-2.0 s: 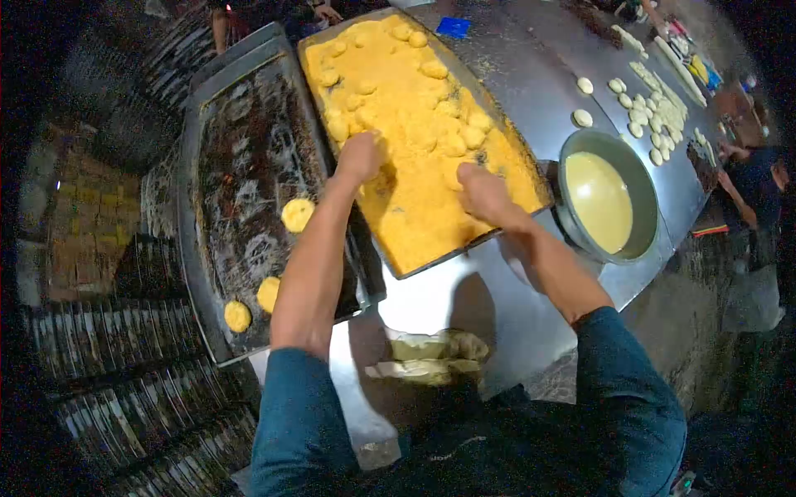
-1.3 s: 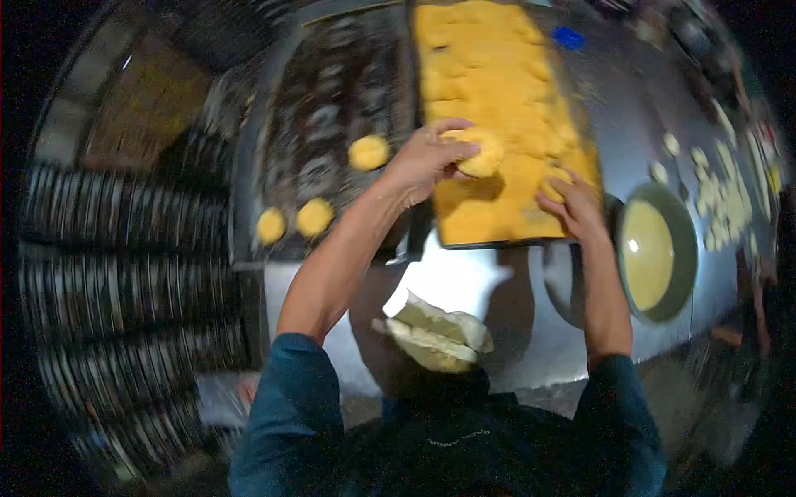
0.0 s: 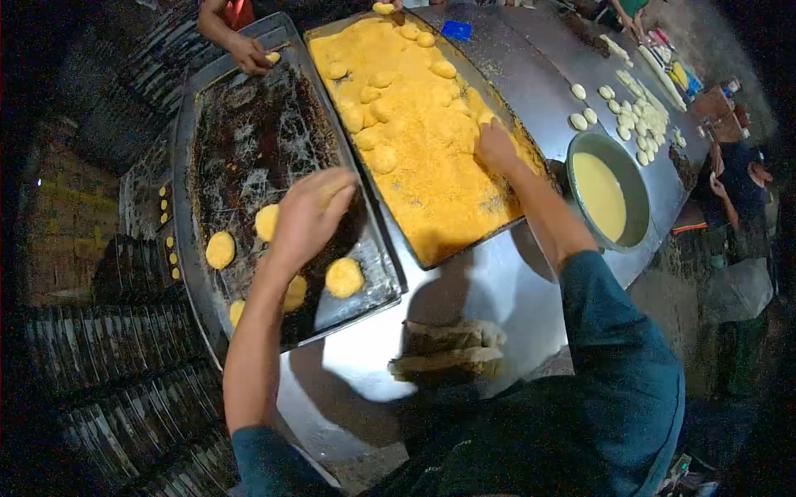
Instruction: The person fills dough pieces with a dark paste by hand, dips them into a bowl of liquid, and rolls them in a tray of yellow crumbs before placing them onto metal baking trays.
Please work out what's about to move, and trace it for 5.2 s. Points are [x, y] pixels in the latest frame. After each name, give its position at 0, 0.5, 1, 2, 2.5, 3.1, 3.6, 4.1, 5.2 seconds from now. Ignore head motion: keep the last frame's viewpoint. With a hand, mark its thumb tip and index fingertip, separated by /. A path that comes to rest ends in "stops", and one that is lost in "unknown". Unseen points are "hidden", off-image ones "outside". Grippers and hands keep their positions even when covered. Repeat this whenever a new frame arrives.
crumb-coated dough piece: hidden [510, 157] [491, 170] [247, 162] [247, 168] [255, 163] stops
crumb-coated dough piece: hidden [361, 154] [453, 161] [202, 190] [213, 192] [208, 198] stops
crumb-coated dough piece: hidden hidden hidden hidden hidden hidden hidden [485, 138] [199, 200]
crumb-coated dough piece: hidden hidden hidden hidden hidden hidden [509, 158] [514, 151] [293, 139]
left hand: [345, 192]/[344, 178] [386, 170]/[381, 158] [462, 162]/[447, 147] [207, 204]/[198, 184] [230, 205]/[208, 185] [334, 140]/[331, 122] [447, 144]/[445, 127] [485, 141]/[464, 121] [197, 194]/[198, 186]
right hand: [484, 147]/[486, 138] [527, 148]/[511, 143] [503, 166]/[496, 154] [237, 162]/[241, 151] [236, 196]/[240, 158] [471, 156]/[478, 149] [518, 151]/[508, 140] [519, 149]/[516, 138] [278, 158]/[292, 122]

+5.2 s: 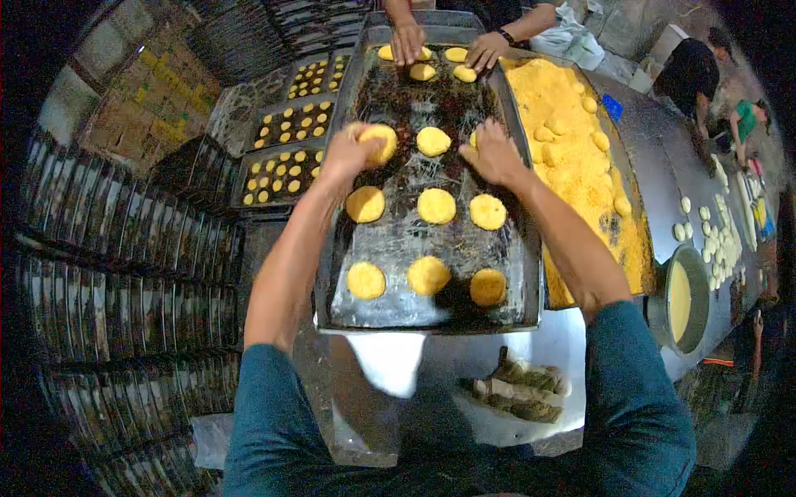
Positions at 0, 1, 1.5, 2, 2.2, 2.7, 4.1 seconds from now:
crumb-coated dough piece: [378, 144] [377, 101] stops
crumb-coated dough piece: hidden hidden [615, 245] [607, 247] [617, 254] [610, 245] [422, 111]
crumb-coated dough piece: hidden hidden hidden [609, 213] [633, 224] [631, 218] [479, 96]
left hand: [380, 137]/[378, 130] [405, 155]/[409, 142] [605, 243]/[602, 241] [599, 251]/[584, 236] [604, 253]/[595, 242] [607, 243]/[598, 222] [418, 105]/[417, 101]
right hand: [463, 149]/[483, 124] [616, 204]/[617, 198] [617, 238]/[610, 223] [611, 223]/[614, 205] [647, 225]/[639, 210] [631, 222]/[633, 208] [570, 215]/[566, 199]

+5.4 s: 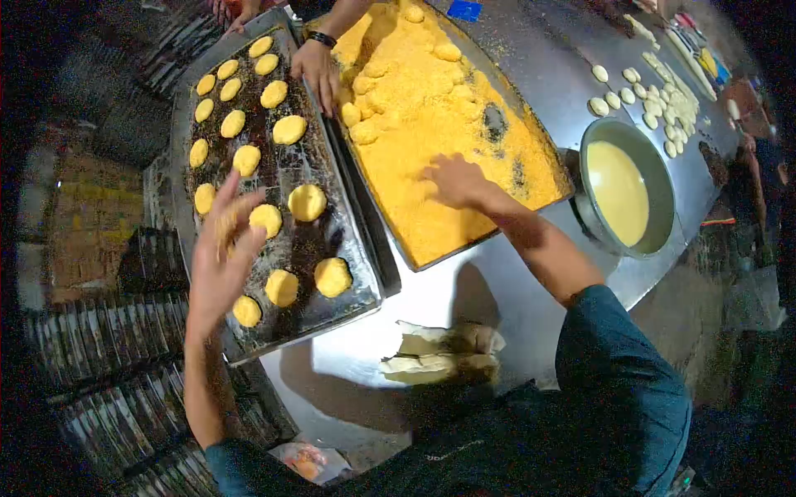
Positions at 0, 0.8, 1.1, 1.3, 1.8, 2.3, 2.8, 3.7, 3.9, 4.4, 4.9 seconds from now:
crumb-coated dough piece: hidden hidden hidden [416, 150] [453, 170] [263, 245] [245, 250] stops
crumb-coated dough piece: hidden [481, 126] [499, 142] [490, 144] [476, 148] [348, 206] [278, 237] [284, 227] stops
crumb-coated dough piece: hidden hidden hidden hidden hidden hidden hidden [480, 136] [495, 145] [497, 149] [301, 166]
crumb-coated dough piece: hidden hidden hidden hidden hidden hidden hidden hidden hidden [431, 134] [331, 205]
left hand: [260, 228]/[256, 191] [368, 137]/[365, 142] [387, 144]/[379, 140] [401, 135]/[398, 134] [451, 181]/[445, 158] [265, 239]/[256, 239] [260, 263]/[241, 247] [402, 119]/[383, 127] [420, 118]/[398, 104] [426, 130]/[413, 115] [327, 215]/[317, 198]
right hand: [436, 195]/[430, 169] [488, 132]/[486, 119] [494, 142]/[491, 132] [495, 130]/[484, 128] [474, 161]/[474, 130] [341, 205]/[340, 193] [291, 258]/[268, 239] [487, 131]/[481, 119] [490, 146]/[488, 130] [498, 154]/[500, 141] [298, 166]/[300, 152]

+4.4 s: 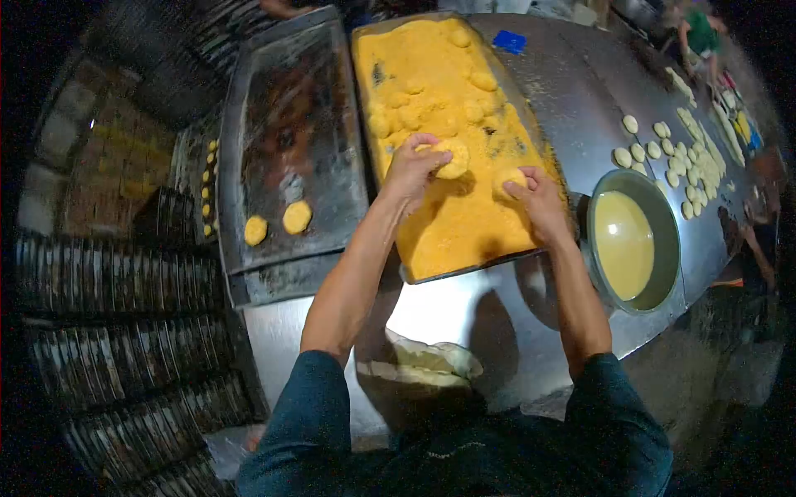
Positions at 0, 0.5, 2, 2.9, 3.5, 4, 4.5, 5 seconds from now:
crumb-coated dough piece: [511, 184] [325, 163] [327, 155] stops
crumb-coated dough piece: [450, 158] [345, 206] hidden [335, 212] stops
crumb-coated dough piece: hidden hidden [489, 166] [500, 149] [278, 169] [283, 166] stops
crumb-coated dough piece: hidden hidden hidden [466, 153] [242, 185] [242, 182] stops
left hand: [446, 155]/[436, 137] [338, 215]/[333, 196] [413, 116]/[396, 127] [462, 158]/[459, 144] [244, 185]/[241, 180] [244, 185]/[236, 175] [261, 227]/[248, 205] [260, 245]/[250, 225]
right hand: [510, 189]/[515, 176] [321, 163]/[325, 149] [490, 159]/[494, 150] [494, 160]/[500, 131] [270, 171]/[274, 157] [280, 178]/[276, 153] [296, 170]/[304, 140] [277, 195]/[282, 169]

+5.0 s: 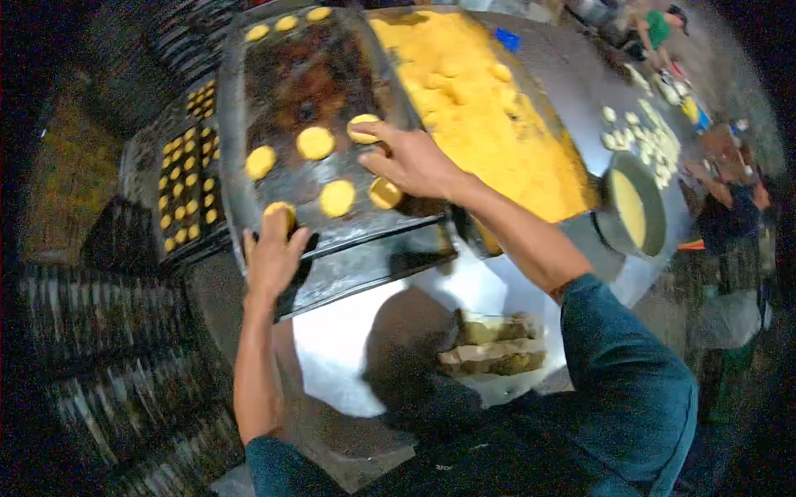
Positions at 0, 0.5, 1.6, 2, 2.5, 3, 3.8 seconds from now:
crumb-coated dough piece: hidden hidden [513, 123] [477, 184] [261, 183] [257, 119] [284, 104]
crumb-coated dough piece: hidden hidden [557, 143] [540, 149] [306, 86] [310, 98] [310, 98]
left hand: [303, 234]/[280, 212] [414, 179]/[414, 157] [525, 124]/[503, 104] [483, 176]/[473, 169] [260, 176]/[256, 174] [256, 114]/[249, 115] [274, 339]/[257, 324]
right hand: [368, 158]/[364, 129] [497, 96]/[506, 90] [564, 141]/[555, 130] [538, 143]/[530, 136] [303, 99]/[305, 81] [344, 142]/[350, 108] [471, 124]/[470, 124]

